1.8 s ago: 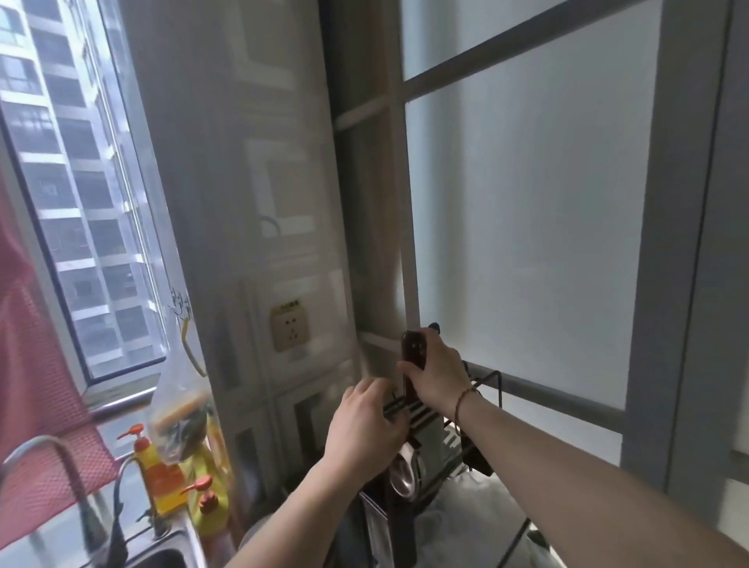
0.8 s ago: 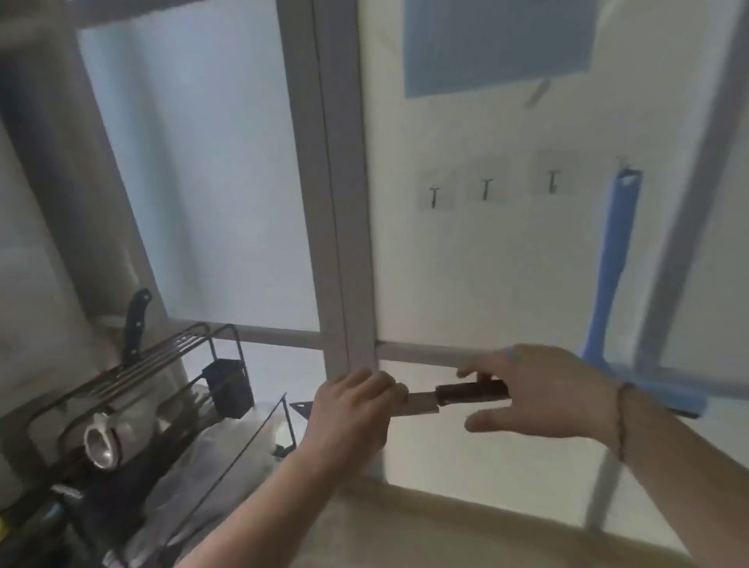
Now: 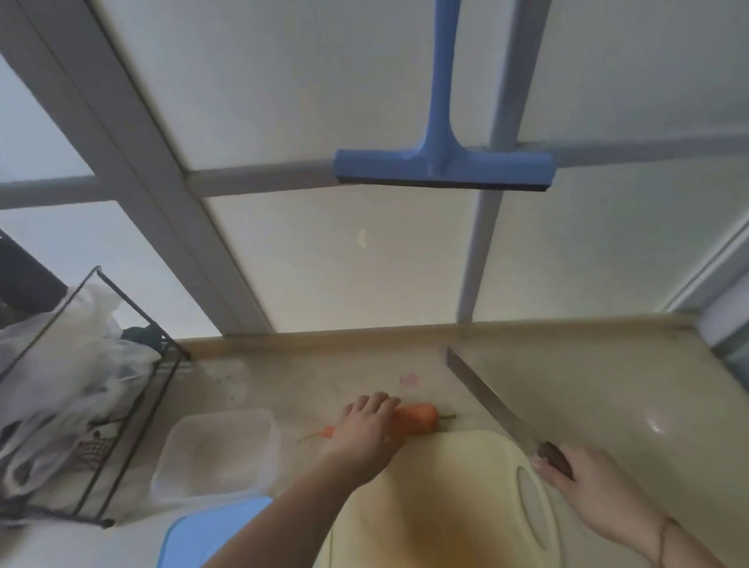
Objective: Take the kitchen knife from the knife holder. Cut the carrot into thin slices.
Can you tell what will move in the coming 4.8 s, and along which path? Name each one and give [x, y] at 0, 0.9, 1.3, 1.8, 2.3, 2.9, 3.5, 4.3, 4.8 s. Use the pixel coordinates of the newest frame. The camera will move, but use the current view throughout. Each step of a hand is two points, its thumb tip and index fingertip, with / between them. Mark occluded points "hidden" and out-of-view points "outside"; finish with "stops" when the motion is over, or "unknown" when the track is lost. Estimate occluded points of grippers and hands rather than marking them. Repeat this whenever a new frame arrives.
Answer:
kitchen knife with dark handle: [506, 416] [501, 500] [519, 506] [512, 528] [503, 535] [490, 496] [576, 512] [559, 507] [490, 513]
carrot: [392, 423] [405, 527] [431, 510] [448, 509] [459, 502] [464, 488] [501, 490] [501, 490] [439, 500]
carrot top with green stem: hidden hidden hidden hidden hidden [490, 495] [497, 456] [494, 409] [494, 409]
left hand: [405, 428]/[401, 391] [443, 544]/[441, 507] [464, 522]/[466, 486] [443, 544]/[476, 500] [439, 558]/[473, 503] [450, 539]/[476, 488] [499, 483]/[497, 431] [472, 424]/[466, 415] [445, 523]/[456, 489]
right hand: [532, 464]/[556, 485] [540, 552]/outside [550, 563]/outside outside outside [519, 534]/outside [604, 555]/outside outside [515, 565]/outside

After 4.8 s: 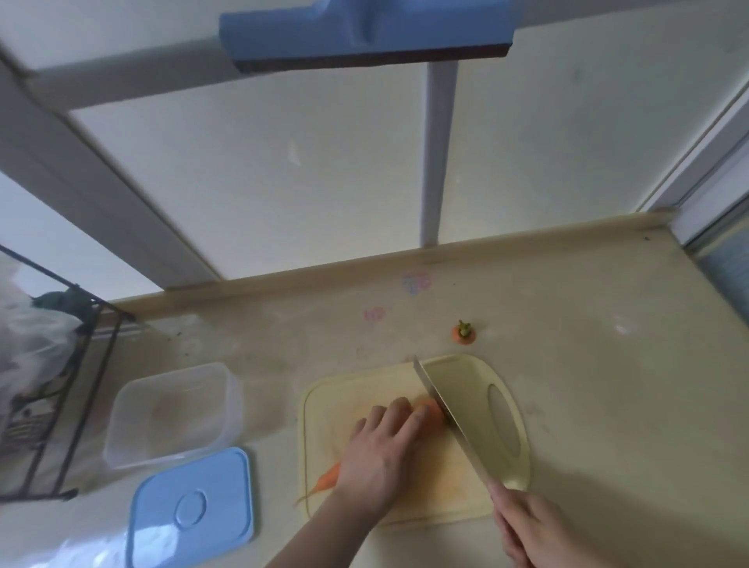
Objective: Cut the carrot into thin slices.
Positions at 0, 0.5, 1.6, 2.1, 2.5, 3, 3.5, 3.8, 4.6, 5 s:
kitchen knife with dark handle: [459, 433] [450, 446] [436, 425] [426, 411] [440, 433] [418, 400] [434, 438] [438, 434] [419, 417] [415, 415]
carrot: [382, 445] [376, 446] [386, 440] [386, 443] [382, 444] [378, 443] [374, 444] [373, 444] [372, 444] [379, 462]
left hand: [416, 448]/[426, 415] [401, 463]/[425, 426] [400, 454]/[414, 415] [409, 448]/[416, 416] [407, 452]/[415, 421] [410, 447]/[410, 421] [408, 447]/[411, 419] [406, 447]/[409, 424] [404, 445]/[409, 420] [407, 449]/[414, 424]
right hand: [484, 478]/[506, 531] [468, 498]/[494, 560] [472, 473]/[501, 528] [459, 454]/[487, 511] [483, 487]/[517, 553] [447, 442]/[470, 502] [476, 489]/[517, 555] [479, 471]/[516, 544] [450, 462]/[478, 519] [438, 446]/[461, 509]

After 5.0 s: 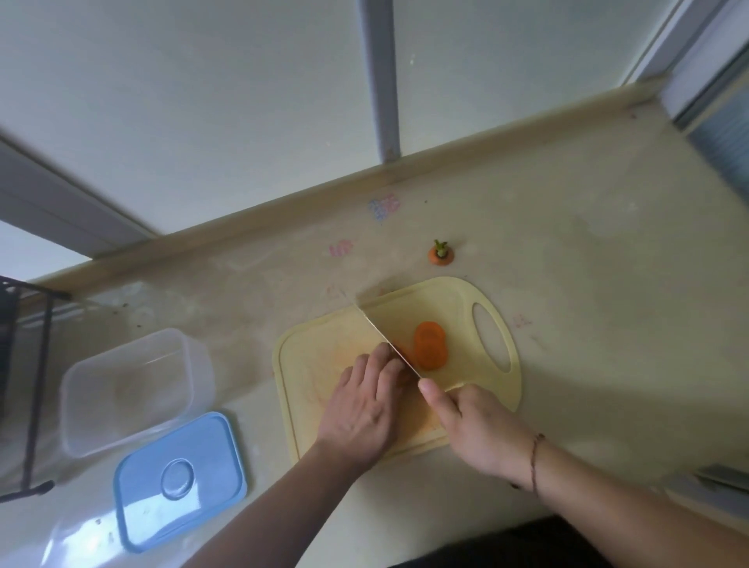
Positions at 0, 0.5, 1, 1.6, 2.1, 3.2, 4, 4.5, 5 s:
kitchen knife with dark handle: [396, 349] [407, 367] [398, 364] [383, 372] [382, 373] [385, 359] stops
carrot: [360, 404] [354, 406] [350, 402] [340, 410] [349, 405] stops
round carrot slice: hidden hidden [415, 389] [415, 389] [415, 389] [415, 389] [414, 396] [320, 339] [354, 306]
left hand: [394, 383]/[398, 357] [392, 381]/[392, 363] [390, 380]/[389, 361] [380, 389]/[379, 373] [405, 427]/[420, 416] [397, 419]/[398, 404] [428, 420]/[401, 419] [332, 362]/[317, 338] [332, 332]/[326, 313]
right hand: [423, 377]/[454, 434] [455, 424]/[500, 467] [440, 416]/[482, 465] [419, 426]/[460, 477] [417, 411]/[463, 460] [425, 409]/[465, 455] [424, 406]/[465, 448] [426, 404]/[479, 440] [427, 402]/[471, 448]

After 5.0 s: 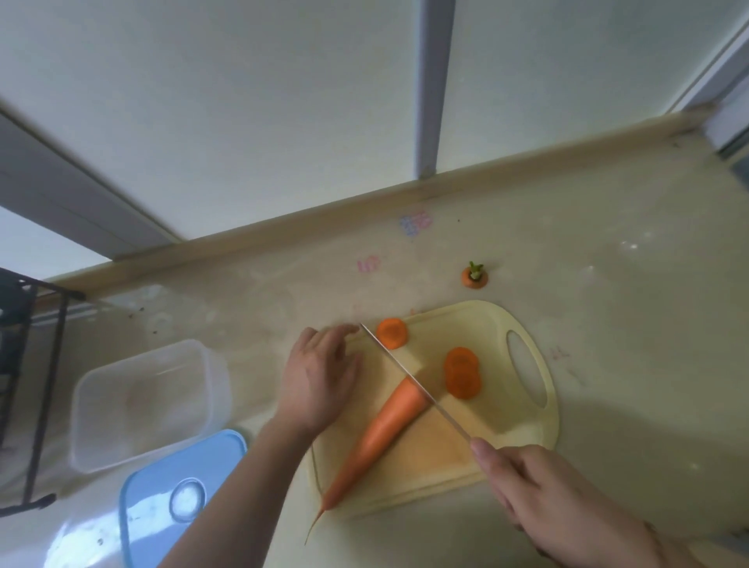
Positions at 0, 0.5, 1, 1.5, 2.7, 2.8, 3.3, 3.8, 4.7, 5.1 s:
kitchen knife with dark handle: [424, 390] [427, 405] [402, 372] [428, 402] [420, 413] [420, 414] [401, 383] [435, 371] [470, 370] [461, 363]
carrot: [382, 433] [375, 445] [374, 450] [369, 438] [367, 439] [367, 439] [365, 440] [354, 432] [346, 428] [346, 428]
round carrot slice: [461, 360] [461, 360] [461, 360] [461, 360] [461, 360] [461, 360] [461, 360] [461, 360] [463, 343] [464, 334]
left hand: [359, 353]/[352, 331] [413, 430]/[412, 400] [411, 429]/[408, 400] [405, 415]/[406, 395] [397, 417]/[400, 398] [399, 416]/[402, 399] [397, 416]/[397, 395] [389, 419]/[378, 382] [371, 413]/[360, 380] [381, 416]/[366, 380]
right hand: [476, 445]/[516, 496] [480, 455]/[520, 510] [447, 414]/[482, 460] [484, 458]/[522, 510] [476, 471]/[522, 521] [477, 471]/[523, 521] [442, 423]/[477, 477] [489, 419]/[536, 473] [527, 374]/[578, 383] [518, 377]/[570, 388]

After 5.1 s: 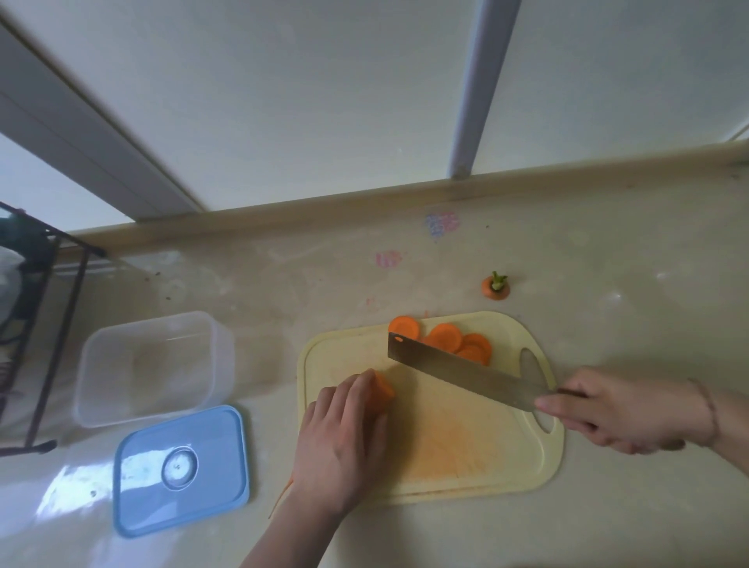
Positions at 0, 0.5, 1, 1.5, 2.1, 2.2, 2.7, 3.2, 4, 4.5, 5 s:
kitchen knife with dark handle: [470, 376] [456, 412] [449, 438] [428, 400] [432, 429] [431, 428] [433, 441] [448, 410] [432, 430] [406, 388] [415, 426]
carrot: [344, 424] [381, 429] [373, 426] [373, 429] [370, 430] [369, 429] [339, 427] [342, 434] [369, 434] stops
left hand: [380, 416]/[369, 377] [421, 417]/[428, 390] [413, 415]/[416, 395] [414, 417]/[415, 394] [402, 416]/[407, 400] [399, 418]/[404, 402] [370, 420]/[364, 396] [380, 431]/[374, 401] [406, 418]/[409, 407] [401, 419]/[399, 400] [400, 422]/[401, 411]
right hand: [528, 399]/[582, 420] [500, 474]/[535, 526] [508, 520]/[535, 545] [474, 452]/[508, 514] [488, 499]/[491, 529] [489, 495]/[496, 533] [488, 554]/[495, 558] [495, 456]/[532, 512] [485, 484]/[479, 505] [445, 440]/[472, 497] [476, 489]/[465, 498]

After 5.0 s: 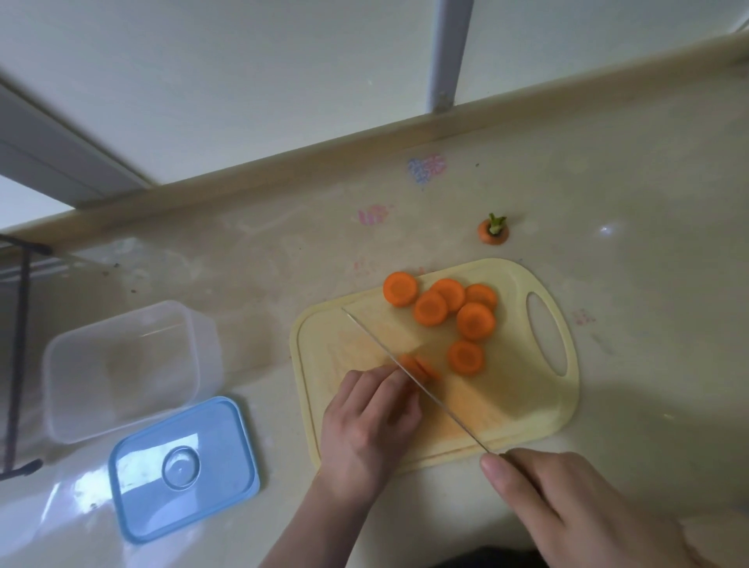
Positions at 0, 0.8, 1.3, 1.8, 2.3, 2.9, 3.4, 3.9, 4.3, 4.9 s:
kitchen knife with dark handle: [427, 392] [428, 389] [408, 386] [392, 367] [356, 338] [473, 442] [455, 379] [443, 393] [445, 410] [415, 376]
carrot: [372, 406] [369, 406] [366, 406] [363, 404] [360, 406] [324, 408] [349, 419] [387, 414] [383, 418] [379, 417]
left hand: [409, 387]/[408, 376] [403, 387]/[400, 383] [399, 388]/[396, 382] [395, 384]/[389, 376] [397, 382]/[385, 374] [345, 379]/[334, 357] [379, 395]/[367, 372] [414, 403]/[419, 386] [409, 402]/[416, 387] [407, 398]/[408, 381]
right hand: [504, 453]/[488, 457] [491, 450]/[504, 487] [481, 455]/[472, 477] [444, 424]/[490, 476] [391, 373]/[419, 418] [572, 515]/[562, 523] [518, 411]/[567, 450] [502, 467]/[542, 504] [501, 470]/[521, 506] [472, 447]/[512, 492]

